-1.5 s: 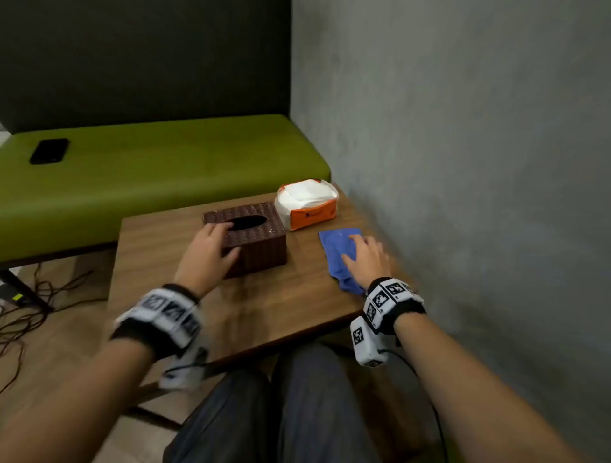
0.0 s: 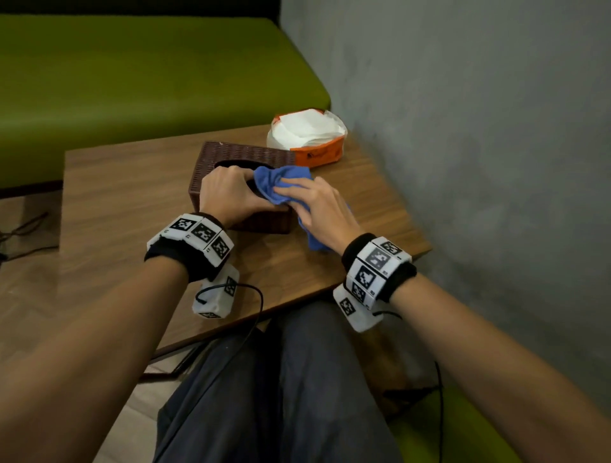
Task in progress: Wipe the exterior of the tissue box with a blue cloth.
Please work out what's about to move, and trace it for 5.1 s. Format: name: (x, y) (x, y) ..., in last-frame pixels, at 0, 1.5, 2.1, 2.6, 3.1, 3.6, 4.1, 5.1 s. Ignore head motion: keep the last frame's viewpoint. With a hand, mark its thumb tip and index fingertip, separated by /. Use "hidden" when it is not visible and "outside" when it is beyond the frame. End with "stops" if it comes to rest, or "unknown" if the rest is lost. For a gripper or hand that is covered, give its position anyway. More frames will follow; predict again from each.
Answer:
brown woven tissue box: (243, 183) (282, 197) (276, 188) (279, 193) (277, 196) (279, 193) (281, 201) (289, 198)
blue cloth: (289, 188) (303, 178) (298, 204) (298, 202) (312, 178) (295, 199) (318, 193) (327, 189)
left hand: (288, 197)/(265, 191) (284, 229)/(289, 200) (293, 230)/(284, 192) (284, 217)/(285, 190) (287, 217)/(285, 180) (282, 217)/(280, 193) (282, 222)/(284, 187) (314, 231)/(313, 195)
right hand: (292, 202)/(278, 189) (308, 186)/(297, 171) (299, 204)/(288, 185) (311, 219)/(293, 200) (328, 184)/(314, 169) (306, 213)/(287, 193) (336, 206)/(316, 188) (340, 207)/(325, 186)

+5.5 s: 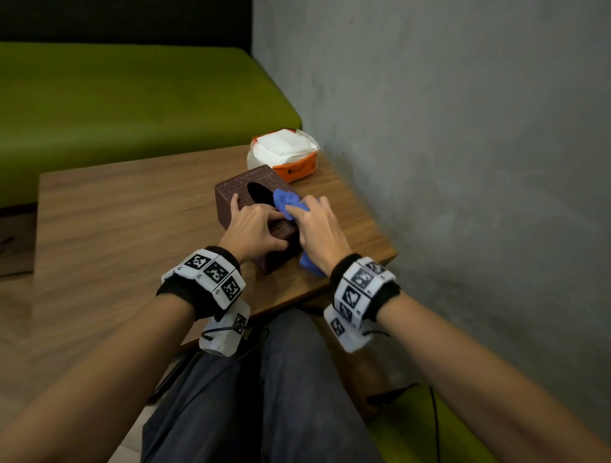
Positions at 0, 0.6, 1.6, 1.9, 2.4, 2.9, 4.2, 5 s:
brown woven tissue box: (262, 212) (262, 214) (262, 215) (272, 219) (278, 228) (279, 227) (269, 226) (280, 233)
blue cloth: (293, 208) (299, 211) (306, 210) (306, 218) (298, 225) (318, 210) (308, 237) (300, 197)
left hand: (286, 241)/(287, 213) (283, 241)/(282, 213) (281, 241)/(281, 213) (263, 246)/(280, 219) (288, 250)/(289, 216) (284, 249)/(282, 213) (310, 252)/(291, 229) (300, 263)/(298, 236)
right hand: (307, 227)/(290, 209) (311, 227)/(297, 208) (321, 225)/(301, 204) (326, 236)/(304, 216) (315, 246)/(294, 227) (337, 230)/(322, 209) (318, 243)/(304, 226) (313, 200)/(300, 189)

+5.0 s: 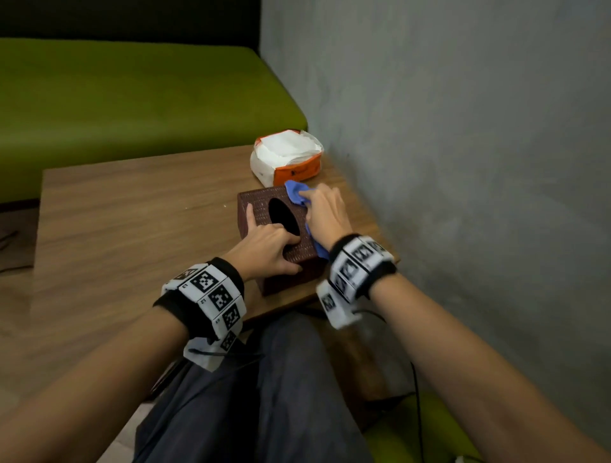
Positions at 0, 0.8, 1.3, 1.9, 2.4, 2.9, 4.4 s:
blue cloth: (302, 199) (329, 247) (310, 217) (310, 212) (343, 216) (305, 193) (317, 202)
left hand: (300, 266)/(298, 239) (300, 268)/(300, 242) (300, 268)/(300, 240) (300, 268)/(301, 242) (311, 219)/(298, 214) (309, 200)/(295, 171) (307, 234)/(285, 170)
right hand: (314, 203)/(302, 191) (334, 237)/(321, 223) (313, 199)/(312, 188) (316, 195)/(312, 188) (349, 219)/(338, 197) (314, 197)/(299, 175) (328, 201)/(307, 191)

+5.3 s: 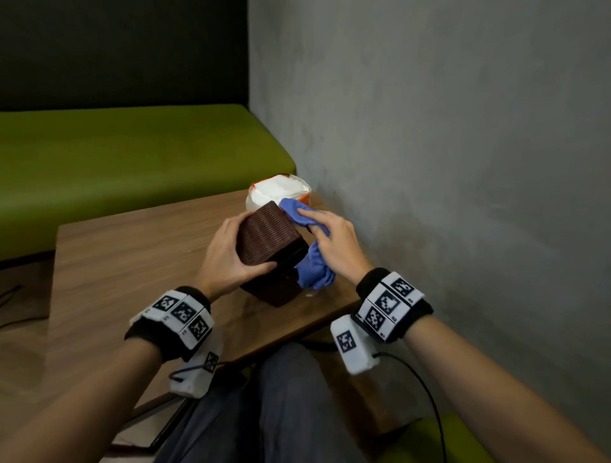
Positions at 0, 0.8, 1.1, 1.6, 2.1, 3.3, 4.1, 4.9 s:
brown woven tissue box: (272, 251) (295, 260) (301, 256) (298, 260) (291, 262) (293, 262) (289, 262) (288, 254)
blue cloth: (308, 241) (274, 254) (277, 243) (278, 249) (310, 237) (315, 232) (330, 250) (304, 231)
left hand: (278, 262)/(254, 213) (276, 278)/(259, 232) (280, 276)/(265, 235) (278, 278)/(264, 234) (281, 279)/(267, 231) (290, 277)/(270, 230) (333, 278)/(309, 222) (300, 252)/(268, 203)
right hand: (311, 226)/(298, 213) (285, 264)/(262, 247) (281, 252)/(262, 239) (292, 257)/(271, 244) (317, 240)/(301, 228) (319, 236)/(302, 228) (333, 239)/(321, 229) (308, 227)/(297, 216)

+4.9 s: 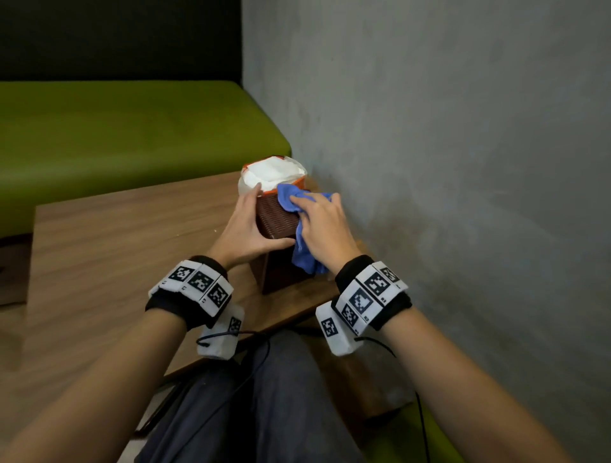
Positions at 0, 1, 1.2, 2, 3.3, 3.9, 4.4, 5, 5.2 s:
brown woven tissue box: (282, 239) (287, 246) (290, 242) (294, 249) (301, 248) (282, 262) (285, 249) (284, 242) (276, 247)
blue cloth: (300, 216) (298, 216) (313, 207) (280, 235) (298, 230) (303, 225) (292, 225) (262, 248) (300, 233)
left hand: (295, 237)/(262, 184) (304, 242)/(281, 201) (304, 245)/(279, 193) (282, 274)/(248, 207) (293, 258)/(279, 218) (285, 238)/(277, 241) (285, 278)/(253, 215) (269, 273)/(242, 216) (273, 275)/(243, 218)
right hand: (303, 211)/(292, 200) (300, 233)/(279, 217) (320, 213)/(303, 202) (284, 239)/(276, 218) (295, 243)/(279, 227) (310, 235)/(300, 217) (290, 230)/(278, 214) (270, 271)/(249, 247) (312, 249)/(299, 226)

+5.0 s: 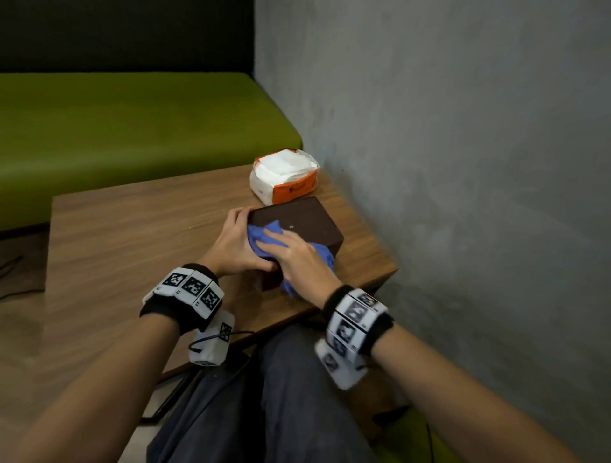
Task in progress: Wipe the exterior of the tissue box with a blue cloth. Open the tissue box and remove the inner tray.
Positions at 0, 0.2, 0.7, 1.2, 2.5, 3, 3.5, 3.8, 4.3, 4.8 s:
brown woven tissue box: (296, 237) (288, 242) (287, 241) (283, 239) (291, 242) (297, 239) (296, 240) (286, 216) (294, 233) (290, 236)
blue cloth: (275, 242) (313, 233) (319, 218) (288, 218) (327, 230) (342, 210) (353, 239) stops
left hand: (281, 268)/(254, 210) (285, 270)/(255, 212) (277, 268)/(252, 209) (276, 264)/(253, 208) (285, 272)/(260, 210) (280, 266)/(260, 205) (255, 201)/(258, 228) (225, 178)/(236, 184) (284, 251)/(273, 234) (266, 284)/(233, 215)
right hand: (282, 265)/(261, 241) (324, 244)/(311, 221) (333, 228)/(321, 207) (280, 222)/(263, 204) (327, 258)/(325, 223) (349, 210)/(343, 203) (318, 192)/(320, 207) (338, 170)/(335, 195) (312, 245)/(320, 221) (266, 263)/(273, 214)

